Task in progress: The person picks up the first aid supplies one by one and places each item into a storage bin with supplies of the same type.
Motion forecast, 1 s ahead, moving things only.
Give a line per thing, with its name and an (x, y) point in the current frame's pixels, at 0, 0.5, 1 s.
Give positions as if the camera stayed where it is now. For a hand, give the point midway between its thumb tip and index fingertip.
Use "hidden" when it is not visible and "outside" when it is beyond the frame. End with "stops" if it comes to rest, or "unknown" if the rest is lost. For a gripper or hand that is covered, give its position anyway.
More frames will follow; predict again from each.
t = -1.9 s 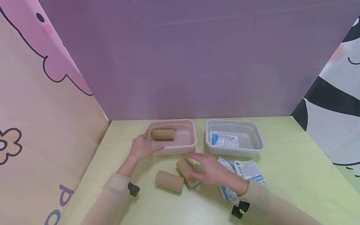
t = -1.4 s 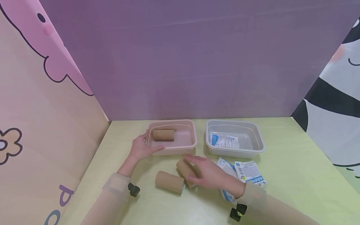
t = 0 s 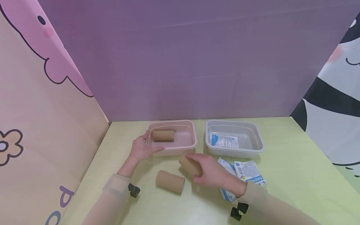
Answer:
tan bandage roll: (191, 166) (193, 158) (192, 142)
right hand: (196, 163) (198, 155) (198, 140)

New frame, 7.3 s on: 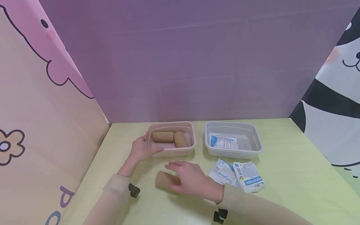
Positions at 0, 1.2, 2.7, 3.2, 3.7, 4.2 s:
tan bandage roll: (168, 181) (167, 182) (174, 157) (180, 143) (179, 139) (175, 137)
right hand: (174, 173) (173, 180) (182, 155) (187, 142) (186, 138) (182, 135)

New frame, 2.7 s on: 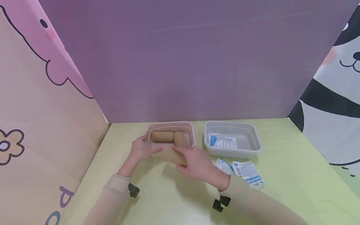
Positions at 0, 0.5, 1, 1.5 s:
tan bandage roll: (174, 156) (179, 143) (179, 138) (175, 137)
right hand: (182, 154) (186, 141) (185, 137) (181, 135)

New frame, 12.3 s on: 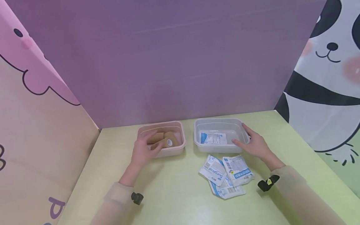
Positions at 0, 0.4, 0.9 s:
left hand: (168, 136) (182, 141) (200, 147)

